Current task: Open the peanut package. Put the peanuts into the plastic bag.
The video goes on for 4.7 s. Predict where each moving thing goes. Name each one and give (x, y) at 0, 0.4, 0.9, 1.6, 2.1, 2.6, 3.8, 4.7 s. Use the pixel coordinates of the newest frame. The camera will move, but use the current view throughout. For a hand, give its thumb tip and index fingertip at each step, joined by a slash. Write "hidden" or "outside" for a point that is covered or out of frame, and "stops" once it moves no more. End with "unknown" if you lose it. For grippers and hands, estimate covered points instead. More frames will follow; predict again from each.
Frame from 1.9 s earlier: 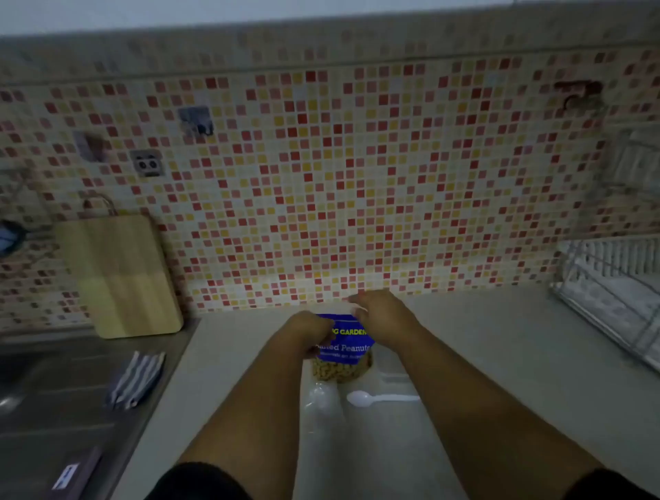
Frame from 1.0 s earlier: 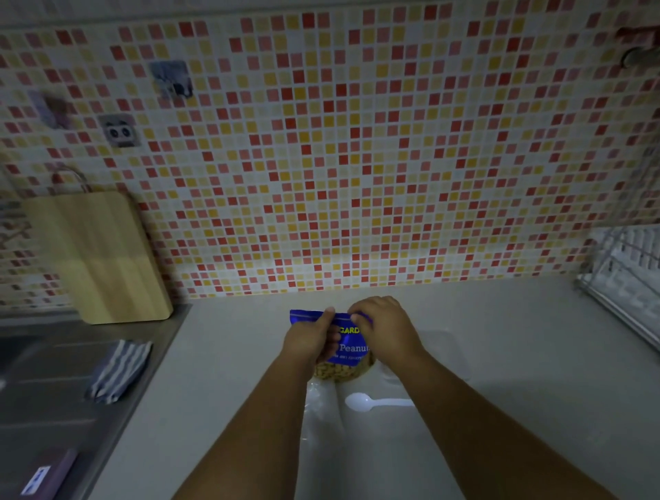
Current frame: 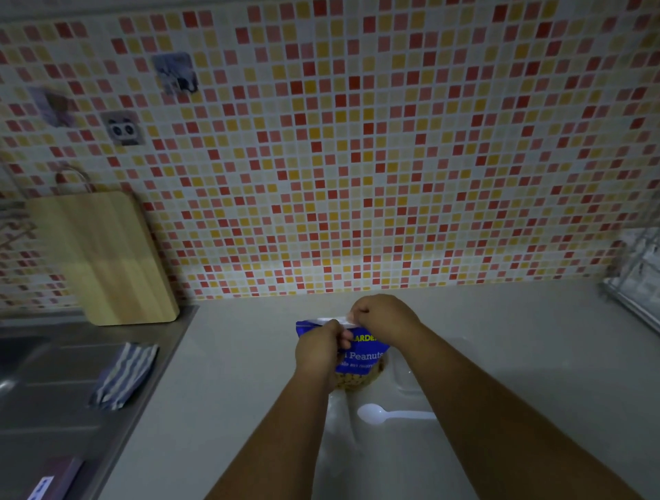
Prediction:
blue salted peanut pouch: (358, 356) (355, 347) (345, 346) (351, 353) (353, 357) (349, 357) (335, 357) (335, 357)
white plastic spoon: (393, 414) (393, 414) (393, 414) (384, 415) (384, 406) (360, 318) (370, 329) (370, 329)
small clear plastic bag: (339, 423) (339, 423) (339, 423) (339, 423) (339, 423) (339, 423) (329, 426) (324, 417)
left hand: (341, 332)/(350, 339) (336, 339)/(346, 346) (306, 323)/(312, 312) (308, 325)/(318, 319) (307, 324)/(317, 318) (307, 325)/(315, 319) (315, 420)/(312, 411) (315, 404)/(320, 403)
right hand: (353, 311)/(351, 317) (362, 291)/(359, 297) (366, 309)/(360, 307) (390, 397)/(386, 400) (393, 403)/(390, 401) (372, 321)/(365, 308) (344, 415)/(351, 425) (333, 404)/(333, 413)

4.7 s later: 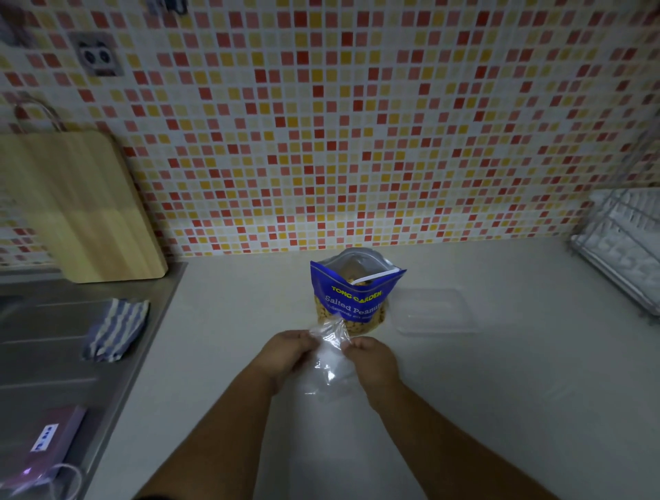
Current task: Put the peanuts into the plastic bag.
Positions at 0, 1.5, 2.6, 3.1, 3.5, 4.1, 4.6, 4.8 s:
white plastic spoon: (373, 276) (373, 276) (362, 280) (362, 272) (355, 282) (374, 268) (384, 251) (375, 249)
small clear plastic bag: (330, 357) (334, 335) (328, 292) (325, 285) (324, 286) (319, 260) (340, 260) (349, 260)
left hand: (321, 346)/(325, 345) (350, 338)/(343, 303) (343, 289)/(340, 265) (340, 281)/(336, 260) (340, 279)/(335, 258) (332, 263)/(325, 237) (347, 269)/(345, 236) (358, 269)/(353, 239)
right hand: (338, 345)/(338, 353) (346, 298)/(346, 308) (376, 268)/(375, 257) (373, 261)/(374, 250) (358, 277)/(371, 263) (410, 256)/(408, 264) (422, 238)/(416, 238) (408, 230)/(404, 238)

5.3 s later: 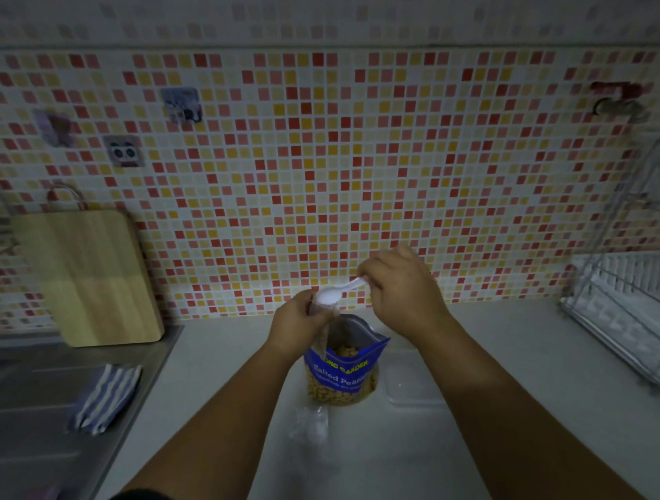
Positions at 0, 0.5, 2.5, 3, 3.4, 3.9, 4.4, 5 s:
white plastic spoon: (343, 289) (340, 315) (373, 313) (338, 300) (351, 347) (367, 344) stops
small clear plastic bag: (321, 332) (306, 330) (328, 325) (324, 331) (306, 339) (325, 404) (364, 446) (378, 451)
left hand: (337, 309)/(330, 296) (317, 307)/(315, 293) (339, 333)/(332, 302) (341, 311)/(331, 298) (321, 312)/(312, 301) (344, 371)/(338, 359) (328, 411)/(330, 411) (289, 434)/(292, 431)
right hand: (374, 280)/(363, 274) (358, 314)/(361, 299) (408, 296)/(408, 301) (360, 290)/(350, 289) (363, 332)/(361, 325) (323, 392)/(324, 383) (379, 430)/(372, 434) (389, 424)/(393, 432)

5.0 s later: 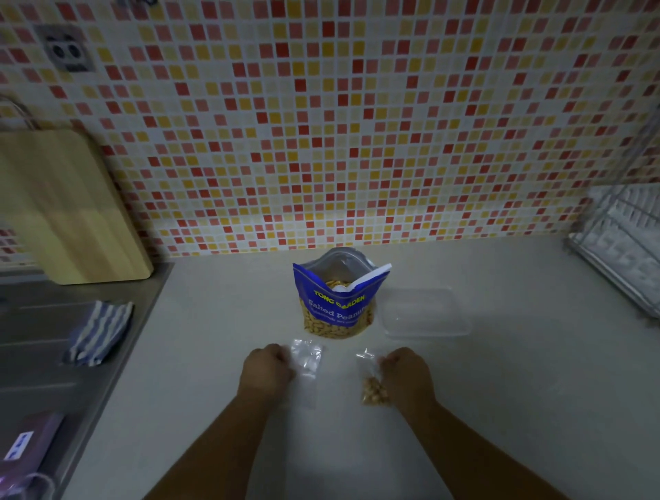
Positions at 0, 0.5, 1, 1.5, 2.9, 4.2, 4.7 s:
white plastic spoon: (365, 278) (365, 278) hidden hidden hidden (371, 254) (356, 251)
small clear plastic bag: (303, 369) (309, 364) (328, 303) (336, 284) (308, 283) (326, 264) (335, 264)
left hand: (286, 365)/(288, 362) (306, 341)/(306, 332) (332, 285)/(315, 292) (358, 300)/(343, 237) (327, 275)/(319, 255) (336, 277)/(329, 240) (348, 271)/(342, 245)
right hand: (385, 355)/(389, 362) (322, 326)/(320, 325) (337, 270)/(333, 269) (349, 274)/(349, 256) (353, 275)/(353, 272) (410, 252)/(402, 248) (383, 233)/(379, 243)

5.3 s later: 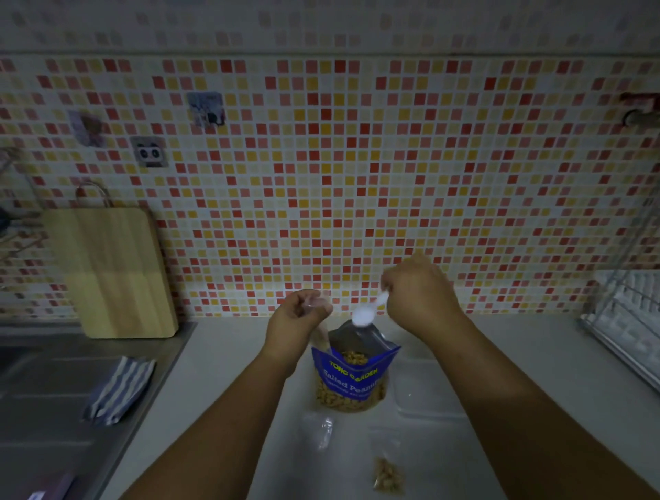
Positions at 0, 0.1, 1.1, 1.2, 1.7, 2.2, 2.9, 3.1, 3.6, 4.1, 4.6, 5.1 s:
white plastic spoon: (372, 307) (364, 343) (377, 339) (381, 333) (375, 325) (365, 288) (379, 351) stops
small clear plastic bag: (319, 328) (316, 331) (312, 339) (319, 338) (348, 334) (321, 333) (345, 425) (354, 442) (362, 466) (359, 471) stops
small clear plastic bag: hidden hidden hidden hidden hidden hidden hidden hidden hidden (317, 440) (314, 449) (323, 453)
left hand: (329, 307)/(321, 293) (326, 309)/(318, 297) (331, 335)/(322, 314) (334, 339)/(327, 315) (353, 341)/(349, 308) (334, 313)/(326, 304) (363, 406)/(349, 392) (353, 417)/(355, 418) (340, 434)/(350, 433) (311, 437)/(297, 422) (288, 438)/(293, 432) (307, 440)/(305, 440)
right hand: (391, 286)/(385, 282) (375, 332)/(375, 318) (407, 339)/(410, 341) (411, 333)/(413, 332) (408, 318)/(409, 320) (392, 275)/(382, 270) (341, 434)/(343, 419) (359, 445)/(366, 445) (365, 442)/(372, 446) (368, 451)/(374, 455) (373, 441)/(375, 437) (334, 431)/(337, 414)

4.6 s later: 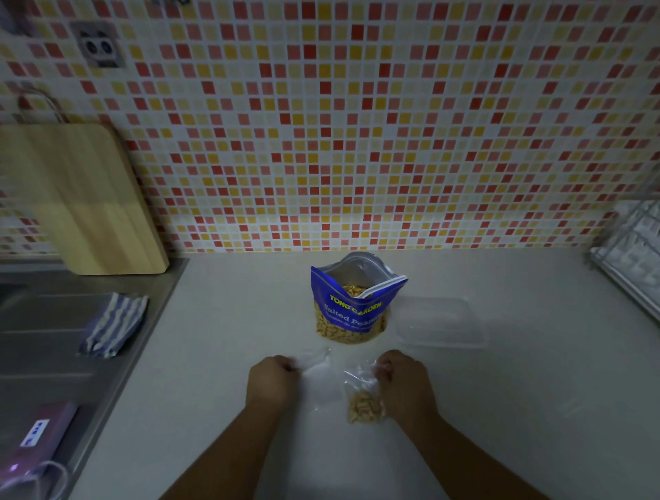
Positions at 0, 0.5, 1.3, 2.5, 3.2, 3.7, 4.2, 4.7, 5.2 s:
white plastic spoon: (382, 287) (382, 287) (382, 287) hidden (356, 282) (359, 283) (359, 285) (360, 287) (379, 274)
small clear plastic bag: (316, 377) (326, 383) (360, 311) (339, 275) (330, 282) (325, 286) (323, 284) (322, 284) (322, 267)
left hand: (289, 368)/(295, 362) (309, 371)/(307, 371) (357, 306)/(350, 308) (354, 275)/(351, 241) (347, 278)/(341, 249) (343, 273)/(340, 251) (341, 271)/(337, 251) (342, 270)/(339, 255) (338, 275)/(336, 242)
right hand: (374, 370)/(376, 366) (337, 363)/(339, 346) (371, 294)/(359, 292) (369, 259)/(367, 261) (371, 272)/(368, 261) (373, 279)/(365, 265) (359, 283)/(362, 268) (380, 273)/(382, 277) (412, 272)/(410, 279)

